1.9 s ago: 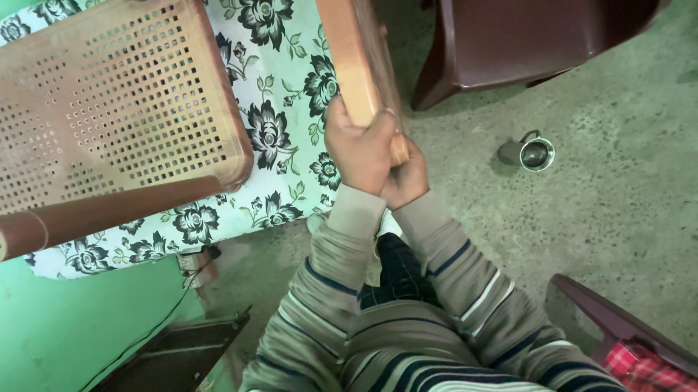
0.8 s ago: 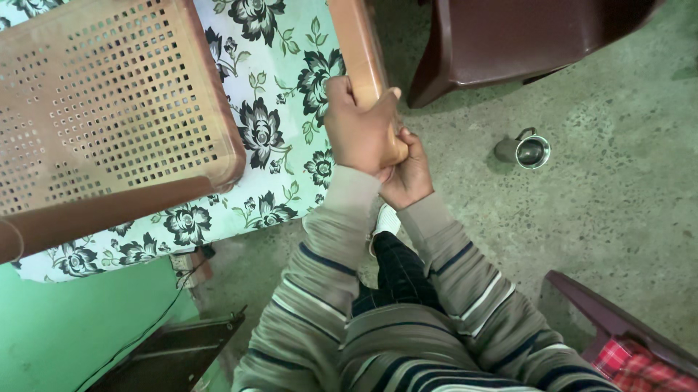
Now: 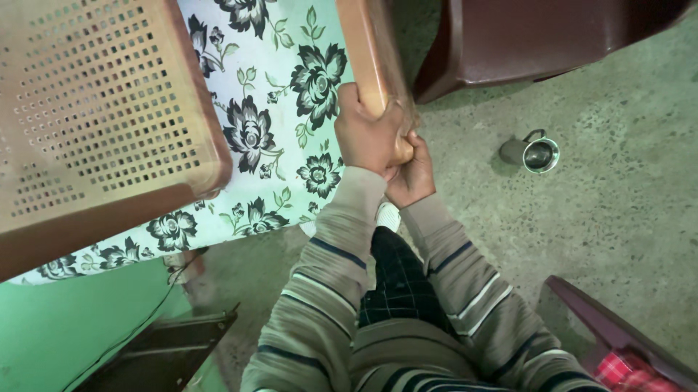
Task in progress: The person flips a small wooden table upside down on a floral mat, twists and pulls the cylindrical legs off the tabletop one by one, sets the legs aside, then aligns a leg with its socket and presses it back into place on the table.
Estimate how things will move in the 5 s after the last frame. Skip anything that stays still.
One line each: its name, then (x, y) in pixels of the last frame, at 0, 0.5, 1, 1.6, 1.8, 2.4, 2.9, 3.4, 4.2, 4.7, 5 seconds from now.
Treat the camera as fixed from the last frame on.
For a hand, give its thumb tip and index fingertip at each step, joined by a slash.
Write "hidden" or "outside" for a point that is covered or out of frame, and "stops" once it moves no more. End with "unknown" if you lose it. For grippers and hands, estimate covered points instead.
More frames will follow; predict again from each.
tan plastic table panel: (371, 52) (387, 52) (397, 56) (398, 60) (395, 59) (389, 59) (385, 56) (378, 42) (351, 47) stops
left hand: (396, 100)/(369, 93) (412, 98)/(386, 90) (422, 107)/(393, 97) (423, 106)/(394, 99) (426, 112)/(390, 100) (407, 102)/(377, 95) (409, 117)/(381, 113) (391, 125)/(377, 106) (362, 145)/(346, 109) (308, 156)/(288, 114) (238, 197)/(200, 145)
right hand: (412, 132)/(384, 125) (421, 130)/(393, 120) (426, 129)/(400, 120) (428, 128)/(405, 119) (428, 126)/(407, 118) (413, 132)/(409, 140) (412, 126)/(409, 119) (400, 117)/(403, 109) (368, 130)/(371, 111) (315, 139)/(310, 116) (244, 164)/(231, 137)

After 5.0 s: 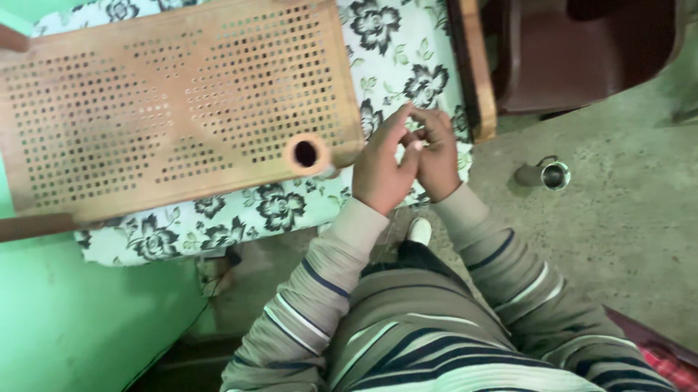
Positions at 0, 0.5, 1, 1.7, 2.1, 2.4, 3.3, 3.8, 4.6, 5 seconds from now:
tan cylindrical table leg: (325, 155) (325, 155) (319, 162) (321, 152) (341, 151) (362, 151) (379, 161) (381, 155) (370, 155) (374, 155)
left hand: (416, 147)/(407, 104) (415, 203)/(407, 139) (327, 189)/(341, 170) (310, 152)/(307, 124) (323, 164)/(322, 142) (333, 173)/(334, 146) stops
right hand: (403, 132)/(405, 108) (375, 137)/(370, 102) (359, 157)/(336, 135) (342, 167)/(318, 132) (323, 178)/(328, 136) (319, 167)/(337, 133) (322, 168)/(332, 160) (327, 171)/(331, 162) (315, 166)/(324, 160) (319, 161)/(329, 154)

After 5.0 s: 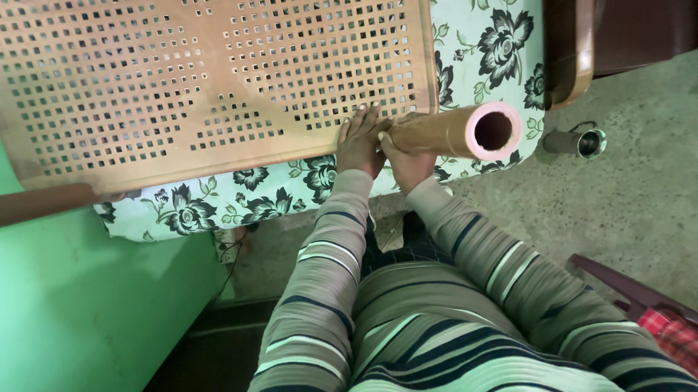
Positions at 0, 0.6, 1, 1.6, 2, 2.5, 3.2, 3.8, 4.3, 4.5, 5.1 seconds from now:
tan cylindrical table leg: (447, 133) (444, 127) (442, 128) (440, 129) (439, 129) (440, 126) (432, 124) (437, 126) (418, 129) (421, 121) (395, 123)
left hand: (383, 144)/(391, 120) (382, 143)/(389, 120) (382, 142)/(387, 119) (379, 139)/(387, 120) (380, 137)/(386, 120) (378, 141)/(386, 121) (376, 145)/(383, 122) (378, 138)/(384, 121) (379, 157)/(376, 127) (381, 143)/(376, 118) (368, 160)/(348, 120)
right hand: (380, 137)/(392, 129) (381, 146)/(385, 137) (380, 145)/(393, 127) (373, 138)/(388, 127) (370, 136)/(386, 127) (375, 138)/(384, 129) (374, 149)/(379, 138) (370, 140)/(379, 134) (368, 156)/(384, 132) (370, 153)/(397, 112) (376, 168)/(404, 128)

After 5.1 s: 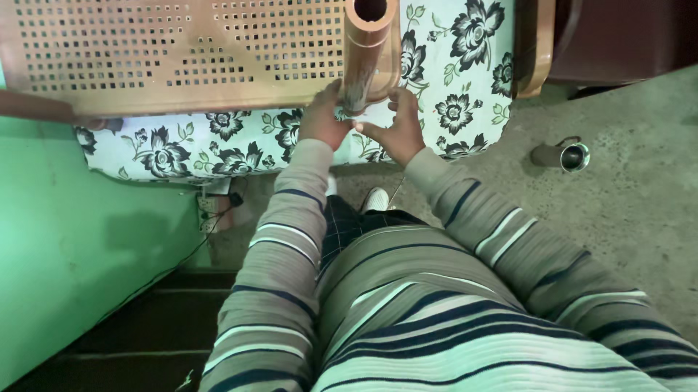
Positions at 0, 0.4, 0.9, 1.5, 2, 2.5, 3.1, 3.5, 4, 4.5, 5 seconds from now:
tan cylindrical table leg: (363, 57) (363, 57) (385, 64) (374, 65) (369, 70) (364, 76) (379, 69) (371, 62) (372, 74) (406, 59) (400, 91)
left hand: (354, 123)/(338, 79) (334, 129)/(334, 90) (349, 136)/(351, 93) (334, 135)/(344, 92) (324, 131)/(346, 95) (324, 131)/(345, 94) (324, 131)/(344, 94) (322, 132)/(344, 94) (320, 133)/(342, 95) (325, 118)/(334, 101) (297, 119)/(297, 98)
right hand: (358, 128)/(390, 91) (382, 130)/(414, 76) (338, 86)/(397, 49) (343, 81)/(370, 41) (347, 94)/(360, 51) (338, 98)/(354, 59) (345, 81)/(372, 46) (346, 93)/(355, 52) (332, 92)/(358, 54) (396, 50)/(421, 31) (466, 52)/(454, 66)

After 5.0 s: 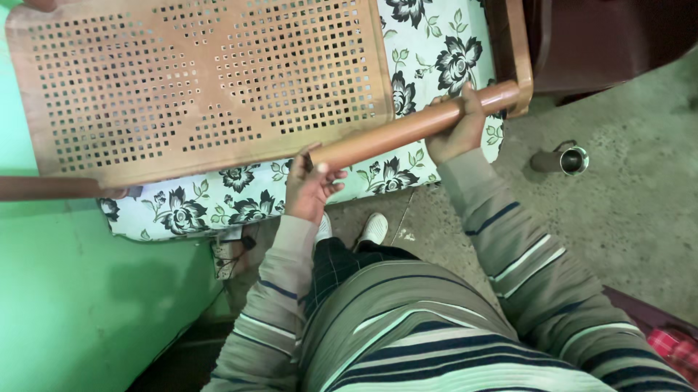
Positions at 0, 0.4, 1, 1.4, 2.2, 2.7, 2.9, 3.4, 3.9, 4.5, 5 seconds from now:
tan cylindrical table leg: (414, 127) (376, 140) (368, 118) (429, 79) (473, 57) (475, 54) (478, 55) (485, 59) (491, 61) (493, 66) (505, 56)
left hand: (324, 164)/(319, 144) (294, 138)/(287, 118) (315, 78)/(304, 66) (451, 123)/(437, 114) (485, 134)/(463, 111) (481, 127)/(458, 110) (483, 130)/(463, 109) (490, 127)/(470, 104) (495, 127)/(472, 105) (491, 128)/(472, 105) (477, 135)/(468, 115)
right hand: (470, 85)/(459, 97) (489, 131)/(450, 131) (458, 164)/(443, 163) (459, 164)/(441, 160) (490, 135)/(481, 139) (492, 128)/(481, 130) (493, 131)/(480, 129) (491, 137)/(483, 137) (497, 134)/(491, 131) (494, 136)/(481, 141) (488, 141)/(480, 144)

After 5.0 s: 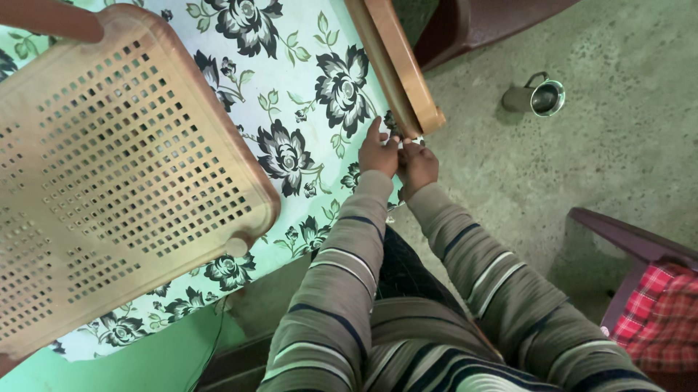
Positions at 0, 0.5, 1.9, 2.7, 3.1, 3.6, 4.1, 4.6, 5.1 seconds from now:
left hand: (395, 138)/(378, 117) (374, 137)/(363, 117) (261, 199)/(251, 181) (242, 183)/(236, 168) (205, 137)/(188, 118) (153, 93)/(122, 63) (151, 73)/(123, 40) (137, 57)/(129, 40) (137, 64)/(123, 46)
right hand: (409, 141)/(403, 146) (382, 139)/(380, 139) (261, 199)/(259, 191) (246, 184)/(243, 175) (208, 128)/(208, 119) (165, 75)/(156, 48) (110, 66)/(105, 29) (103, 58)/(120, 38) (61, 44)/(74, 13)

